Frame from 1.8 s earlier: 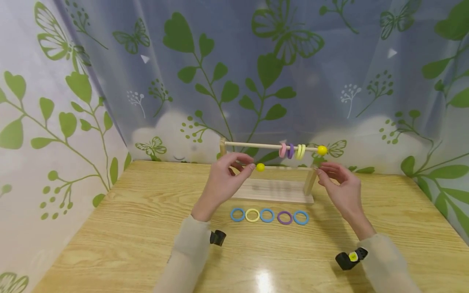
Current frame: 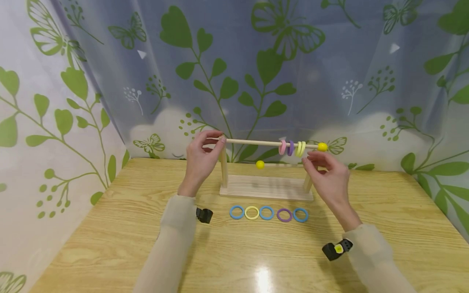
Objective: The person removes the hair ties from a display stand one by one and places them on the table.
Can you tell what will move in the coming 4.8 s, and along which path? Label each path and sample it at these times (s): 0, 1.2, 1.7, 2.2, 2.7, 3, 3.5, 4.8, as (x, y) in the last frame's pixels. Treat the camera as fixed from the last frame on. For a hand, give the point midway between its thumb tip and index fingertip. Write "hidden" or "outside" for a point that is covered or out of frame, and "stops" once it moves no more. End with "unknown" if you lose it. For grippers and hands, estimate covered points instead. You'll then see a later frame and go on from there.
yellow hair tie: (303, 149) (303, 147) (305, 148) (305, 147) (307, 147) (309, 147) (312, 146) (323, 144)
right hand: (302, 157) (298, 153) (302, 153) (303, 151) (306, 150) (308, 151) (312, 150) (321, 148)

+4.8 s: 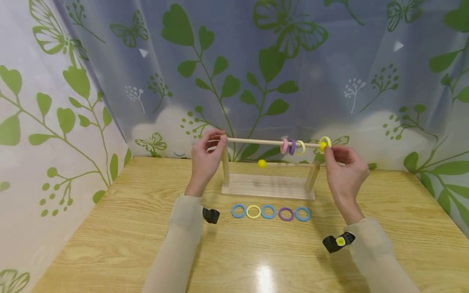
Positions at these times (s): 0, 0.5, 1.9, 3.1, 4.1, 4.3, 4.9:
yellow hair tie: (325, 143) (326, 143) (333, 151) (333, 171) (313, 186) (308, 189) (292, 194)
right hand: (323, 147) (325, 147) (331, 155) (335, 172) (316, 184) (310, 186) (295, 192)

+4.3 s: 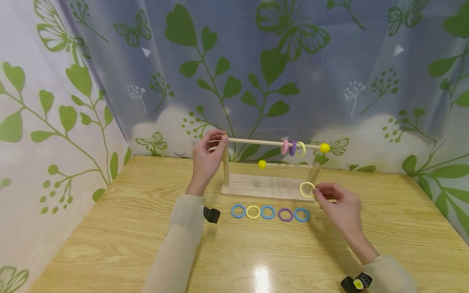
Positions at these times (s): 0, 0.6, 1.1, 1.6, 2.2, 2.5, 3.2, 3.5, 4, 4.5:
yellow hair tie: (308, 190) (291, 195) (283, 198) (273, 205) (264, 216) (258, 221) (250, 225) stops
right hand: (310, 188) (295, 192) (286, 196) (277, 201) (267, 210) (262, 213) (255, 218) stops

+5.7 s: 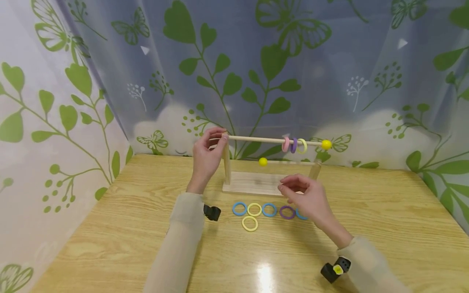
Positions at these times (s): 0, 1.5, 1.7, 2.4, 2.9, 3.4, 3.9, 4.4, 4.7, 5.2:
yellow hair tie: (303, 146) (303, 146) (303, 146) (304, 145) (304, 144) (309, 145) (316, 145) (321, 144) (324, 144) (329, 145)
right hand: (278, 184) (302, 155) (302, 153) (300, 151) (301, 150) (306, 149) (312, 151) (317, 151) (320, 150) (325, 150)

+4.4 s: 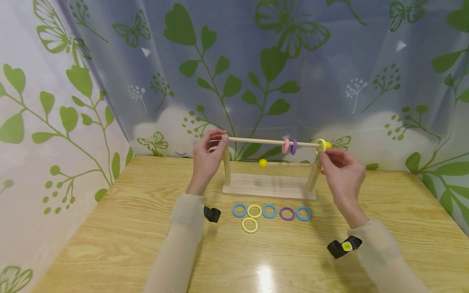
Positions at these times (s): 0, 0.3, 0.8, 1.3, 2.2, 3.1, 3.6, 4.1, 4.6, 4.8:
yellow hair tie: (321, 146) (324, 145) (329, 146) (334, 149) (331, 164) (311, 184) (299, 196) (289, 205) (282, 214) (280, 216)
right hand: (317, 152) (320, 152) (325, 151) (329, 155) (328, 169) (313, 183) (300, 193) (292, 202) (285, 208) (282, 210)

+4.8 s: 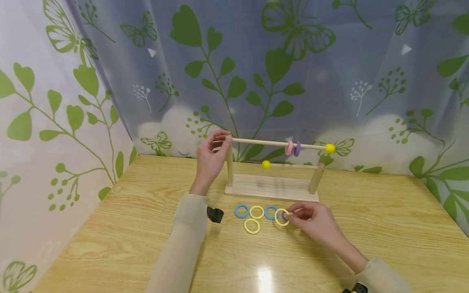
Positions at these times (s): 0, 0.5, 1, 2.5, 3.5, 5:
yellow hair tie: (282, 217) (277, 222) (272, 225) stops
right hand: (284, 211) (280, 215) (275, 217) (276, 212) (287, 188) (294, 164)

